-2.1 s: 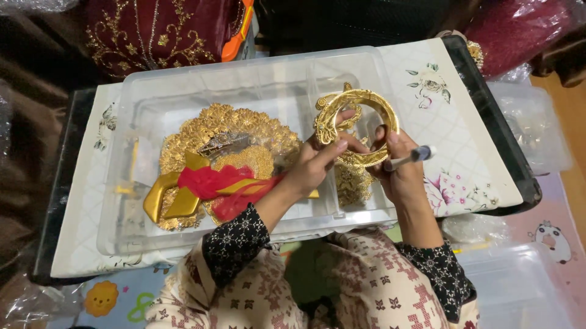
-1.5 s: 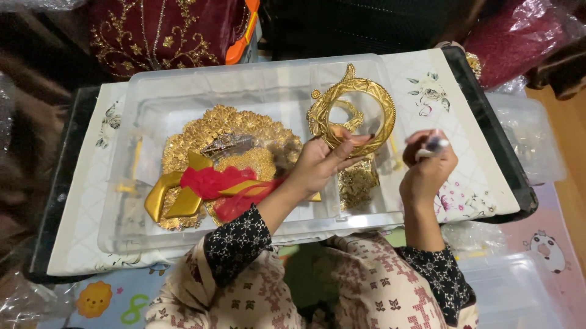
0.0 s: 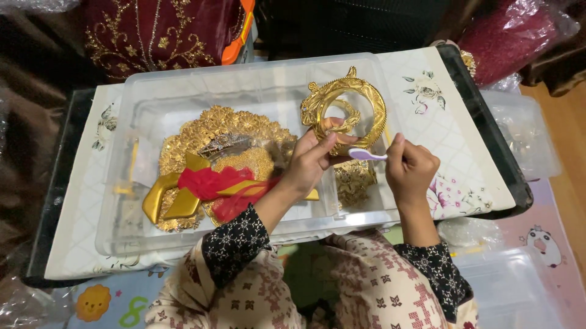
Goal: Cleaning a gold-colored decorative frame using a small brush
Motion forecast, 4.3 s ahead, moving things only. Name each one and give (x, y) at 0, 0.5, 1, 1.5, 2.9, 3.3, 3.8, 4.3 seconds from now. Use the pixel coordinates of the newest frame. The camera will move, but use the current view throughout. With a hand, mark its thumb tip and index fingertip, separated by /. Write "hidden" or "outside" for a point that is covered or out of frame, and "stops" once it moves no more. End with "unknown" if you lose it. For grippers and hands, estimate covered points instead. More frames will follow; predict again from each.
ornate gold ring-shaped frame: (349, 113) (343, 132) (365, 126) (355, 114) (355, 112) (362, 123) (368, 125) (350, 109)
purple and white toothbrush: (383, 158) (382, 169) (398, 171) (369, 177) (384, 158) (393, 175) (387, 172) (417, 163)
left hand: (332, 133)/(343, 124) (330, 149)/(344, 157) (359, 161)/(361, 141) (347, 138)/(357, 150) (339, 141)/(350, 145) (347, 145)/(363, 158) (361, 161)/(362, 155) (333, 135)/(339, 139)
right hand: (401, 132)/(392, 165) (381, 143)/(369, 146) (380, 152)/(380, 141) (373, 150)/(375, 134) (405, 134)/(391, 155) (407, 141)/(385, 161) (395, 142)/(381, 145) (446, 142)/(419, 163)

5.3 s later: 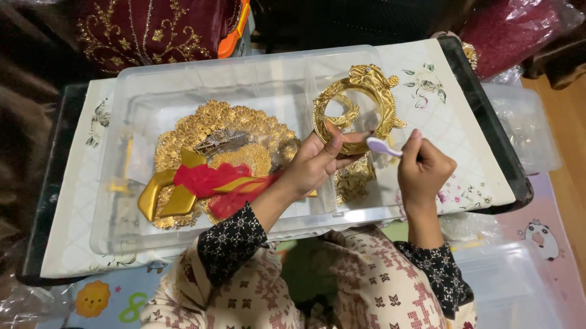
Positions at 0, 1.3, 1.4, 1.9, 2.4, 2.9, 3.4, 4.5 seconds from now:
ornate gold ring-shaped frame: (355, 110) (362, 125) (364, 126) (361, 125) (363, 131) (355, 114) stops
purple and white toothbrush: (396, 154) (414, 151) (421, 145) (405, 165) (404, 165) (389, 150) (407, 146) (388, 134)
left hand: (338, 135)/(346, 142) (348, 149)/(363, 149) (348, 148)/(353, 153) (339, 142)/(337, 139) (332, 135)/(350, 120) (345, 142)/(353, 137) (342, 140)/(342, 145) (340, 141)/(343, 121)
right hand: (418, 129)/(405, 160) (436, 128)/(421, 153) (447, 126)/(432, 155) (426, 135)/(419, 170) (407, 136)/(395, 150) (400, 130)/(404, 126) (434, 122)/(421, 152) (388, 140)/(389, 132)

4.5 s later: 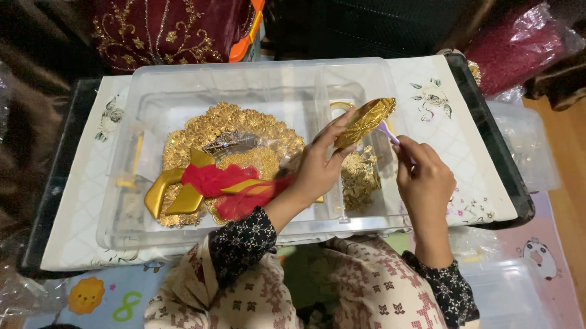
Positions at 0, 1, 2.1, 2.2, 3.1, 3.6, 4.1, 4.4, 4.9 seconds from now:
ornate gold ring-shaped frame: (365, 122) (362, 121) (362, 127) (359, 127) (373, 139) (383, 137) (363, 114) (373, 126) (370, 123)
purple and white toothbrush: (396, 142) (379, 144) (364, 154) (378, 141) (408, 148) (419, 137) (393, 143) (382, 153) (386, 139)
left hand: (351, 145)/(355, 126) (353, 146)/(350, 114) (354, 144)/(351, 129) (353, 143)/(351, 124) (371, 162)/(369, 127) (379, 168)/(367, 126) (358, 141)/(346, 113) (360, 148)/(355, 105) (359, 148)/(347, 99)
right hand: (396, 147)/(398, 139) (380, 151)/(383, 145) (364, 161)/(361, 154) (378, 150)/(379, 146) (387, 146)/(390, 141) (397, 137)/(392, 139) (400, 141)/(393, 140) (387, 149)/(384, 143) (391, 138)/(392, 141)

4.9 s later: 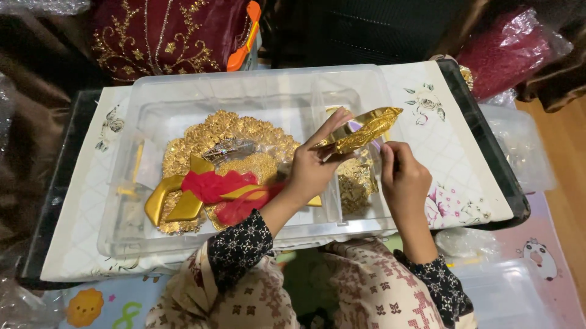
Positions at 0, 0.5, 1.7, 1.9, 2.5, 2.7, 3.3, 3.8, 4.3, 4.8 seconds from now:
ornate gold ring-shaped frame: (363, 131) (361, 127) (370, 141) (375, 140) (360, 132) (359, 133) (355, 131) (354, 129) (351, 127) (360, 131)
purple and white toothbrush: (380, 146) (383, 142) (387, 159) (390, 159) (373, 154) (384, 141) (372, 143) (380, 144) (375, 146) (382, 161)
left hand: (354, 155)/(342, 108) (354, 152)/(345, 115) (367, 169)/(348, 120) (372, 179)/(354, 146) (347, 152)/(341, 127) (352, 155)/(343, 126) (350, 153)/(339, 121) (349, 149)/(336, 122) (348, 148)/(334, 124) (349, 152)/(336, 128)
right hand: (385, 145)/(386, 148) (391, 141)/(394, 148) (390, 140)/(383, 142) (389, 141)/(384, 145) (382, 147)/(385, 159) (389, 139)/(400, 155) (378, 140)/(380, 153) (386, 135)/(399, 149) (380, 142)/(386, 142) (383, 142)/(360, 145)

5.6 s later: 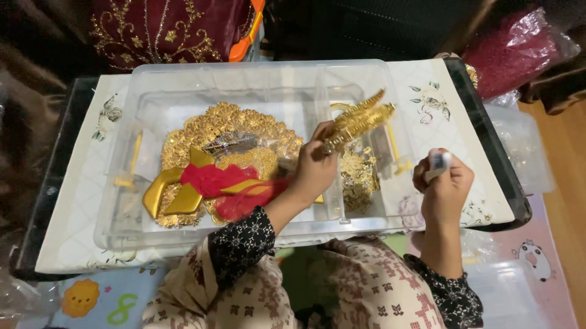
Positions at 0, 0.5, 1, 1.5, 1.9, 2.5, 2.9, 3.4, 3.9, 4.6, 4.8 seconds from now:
ornate gold ring-shaped frame: (357, 123) (358, 124) (356, 120) (353, 113) (354, 115) (358, 113) (368, 129) (378, 126) (354, 105) (368, 112) (366, 112)
purple and white toothbrush: (435, 169) (370, 158) (363, 146) (364, 137) (373, 130) (376, 131) (410, 143) (402, 146) (382, 147) (361, 148) (385, 131)
left hand: (337, 152)/(345, 133) (336, 150)/(342, 112) (335, 149)/(336, 115) (339, 142)/(337, 128) (341, 139)/(339, 124) (345, 137)/(339, 120) (347, 147)/(348, 120) (357, 150)/(357, 137) (340, 135)/(338, 122) (346, 140)/(339, 117) (345, 139)/(337, 118)
right hand: (439, 149)/(429, 169) (362, 164)/(359, 151) (369, 162)/(355, 139) (378, 159)/(364, 135) (390, 158)/(375, 128) (384, 154)/(375, 124) (384, 142)/(416, 115) (391, 137)/(384, 140) (380, 153)/(381, 147) (361, 161)/(359, 142) (390, 148)/(387, 130)

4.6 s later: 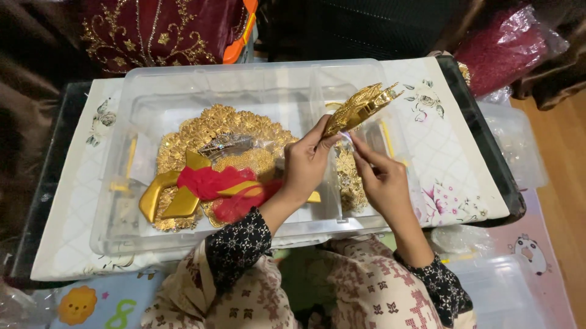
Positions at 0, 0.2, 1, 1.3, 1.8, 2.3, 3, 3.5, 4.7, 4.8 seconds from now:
ornate gold ring-shaped frame: (359, 109) (357, 109) (354, 105) (363, 110) (374, 123) (358, 109) (357, 110) (354, 111) (375, 133) (374, 134)
purple and white toothbrush: (353, 145) (377, 127) (353, 142) (365, 145) (414, 146) (405, 138) (383, 130) (385, 129) (410, 143) (412, 145)
left hand: (338, 137)/(331, 115) (337, 137)/(328, 115) (334, 134)/(324, 113) (335, 138)/(330, 113) (344, 141)/(343, 117) (342, 138)/(335, 116) (347, 139)/(339, 120) (342, 140)/(336, 122) (347, 147)/(346, 124) (354, 152)/(349, 126)
right hand: (354, 158)/(351, 139) (383, 144)/(380, 126) (357, 157)/(352, 139) (371, 154)/(363, 133) (395, 137)/(407, 120) (414, 137)/(413, 124) (382, 131)/(391, 134) (384, 128)/(390, 134) (384, 135)/(393, 125) (390, 137)/(388, 142)

